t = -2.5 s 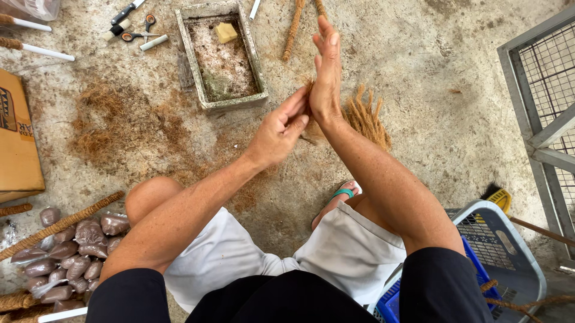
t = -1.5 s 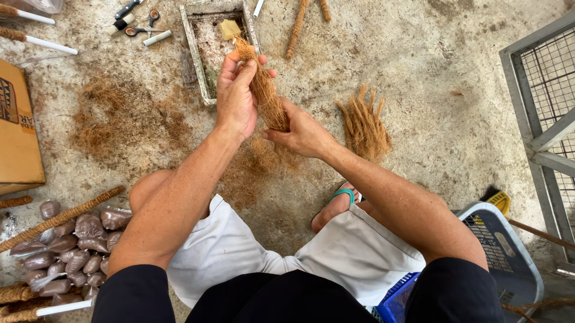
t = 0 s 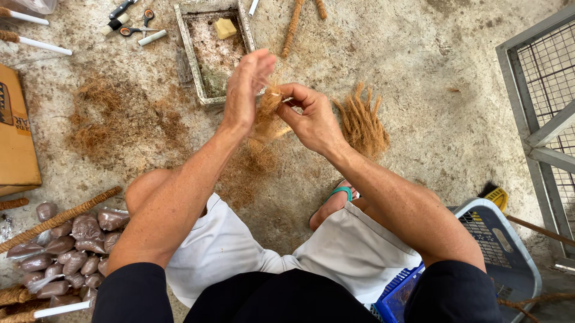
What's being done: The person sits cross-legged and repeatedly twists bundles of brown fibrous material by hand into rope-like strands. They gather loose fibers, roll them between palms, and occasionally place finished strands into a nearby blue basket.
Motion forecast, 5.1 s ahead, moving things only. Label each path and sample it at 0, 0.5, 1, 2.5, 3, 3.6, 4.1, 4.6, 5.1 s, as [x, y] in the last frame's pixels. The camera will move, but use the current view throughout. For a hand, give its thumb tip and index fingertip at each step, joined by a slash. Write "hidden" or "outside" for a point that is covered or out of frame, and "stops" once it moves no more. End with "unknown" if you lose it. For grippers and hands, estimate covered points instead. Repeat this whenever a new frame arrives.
brown coir fiber bundle: [268, 106] [264, 98] [275, 90] [265, 67] [239, 64] [188, 44] [281, 59] [283, 79] [259, 105]
left hand: [247, 60]/[265, 50] [243, 69]/[274, 60] [255, 89]/[271, 67] [273, 83]/[268, 64] [239, 58]/[236, 55] [191, 42]/[187, 37] [278, 88]/[280, 73] [286, 102]/[285, 70] [238, 71]/[266, 51]
right hand: [277, 109]/[271, 98] [276, 109]/[273, 88] [283, 96]/[277, 63] [276, 124]/[291, 66] [279, 125]/[274, 75] [278, 151]/[271, 141] [291, 81]/[299, 49] [300, 79]/[297, 73] [272, 107]/[264, 96]

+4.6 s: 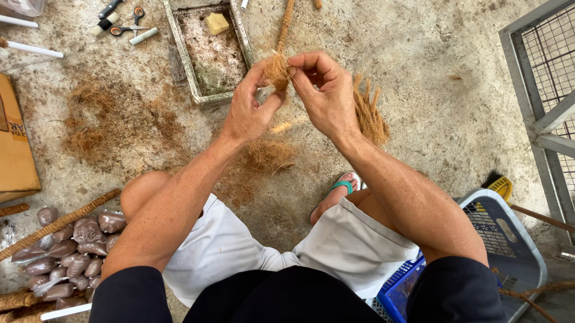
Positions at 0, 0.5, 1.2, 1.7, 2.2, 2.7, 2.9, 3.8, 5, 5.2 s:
brown coir fiber bundle: [278, 72] [253, 100] [275, 91] [315, 96] [287, 91] [262, 78] [242, 82] [295, 75] hidden hidden
left hand: [281, 95]/[280, 62] [230, 65]/[259, 42] [265, 101]/[263, 63] [316, 128]/[311, 85] [278, 80]/[276, 64] [239, 58]/[249, 39] [226, 59]/[247, 42] [297, 102]/[295, 81] [241, 76]/[245, 39] [262, 93]/[273, 54]
right hand: [294, 71]/[292, 65] [267, 101]/[258, 90] [291, 82]/[281, 48] [348, 41]/[341, 7] [294, 55]/[292, 41] [268, 95]/[259, 84] [257, 102]/[248, 83] [314, 45]/[306, 30] [262, 108]/[259, 69] [288, 72]/[280, 35]

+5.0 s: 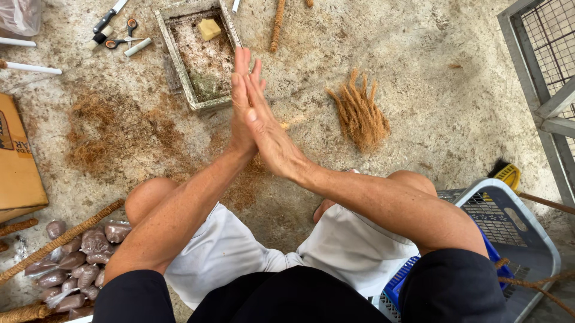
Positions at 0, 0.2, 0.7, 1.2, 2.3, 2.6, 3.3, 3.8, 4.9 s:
brown coir fiber bundle: hidden hidden hidden [235, 43] [286, 58] [277, 64] [318, 30] [363, 99] hidden
loose brown coir fiber clump: [271, 157] [271, 157] [271, 157] [271, 157] [271, 157] [271, 157] [271, 157] [271, 157] [280, 148]
left hand: [233, 84]/[236, 47] [254, 100]/[264, 60] [298, 108]/[302, 74] [243, 56]/[233, 33] [298, 107]/[291, 69] [287, 92]/[291, 76] [264, 82]/[254, 60] [258, 86]/[257, 73] [263, 97]/[262, 85]
right hand: [255, 115]/[251, 76] [278, 78]/[270, 41] [322, 30]/[320, 8] [250, 72]/[249, 42] [316, 9]/outside [295, 19]/[270, 21] [338, 61]/[334, 47] [385, 94]/[401, 77] [289, 152]/[291, 135]

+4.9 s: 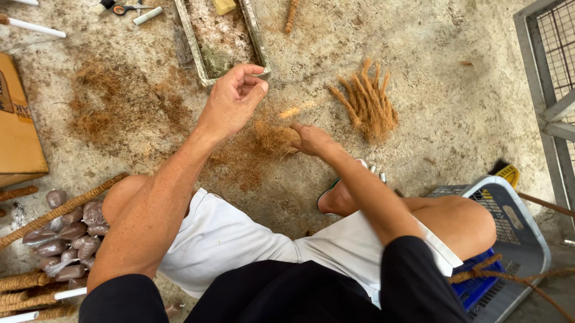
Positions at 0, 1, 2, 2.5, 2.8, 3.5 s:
loose brown coir fiber clump: [280, 140] [285, 85] [273, 59] [285, 69] [290, 71] [308, 79]
left hand: [265, 89]/[264, 75] [257, 57]/[247, 43] [281, 75]/[280, 59] [286, 90]/[275, 74] [297, 103]/[278, 58] [230, 51]/[259, 39]
right hand: [290, 145]/[292, 127] [289, 87]/[285, 83] [286, 82]/[273, 60] [266, 97]/[295, 33] [298, 64]/[290, 47] [307, 56]/[294, 33]

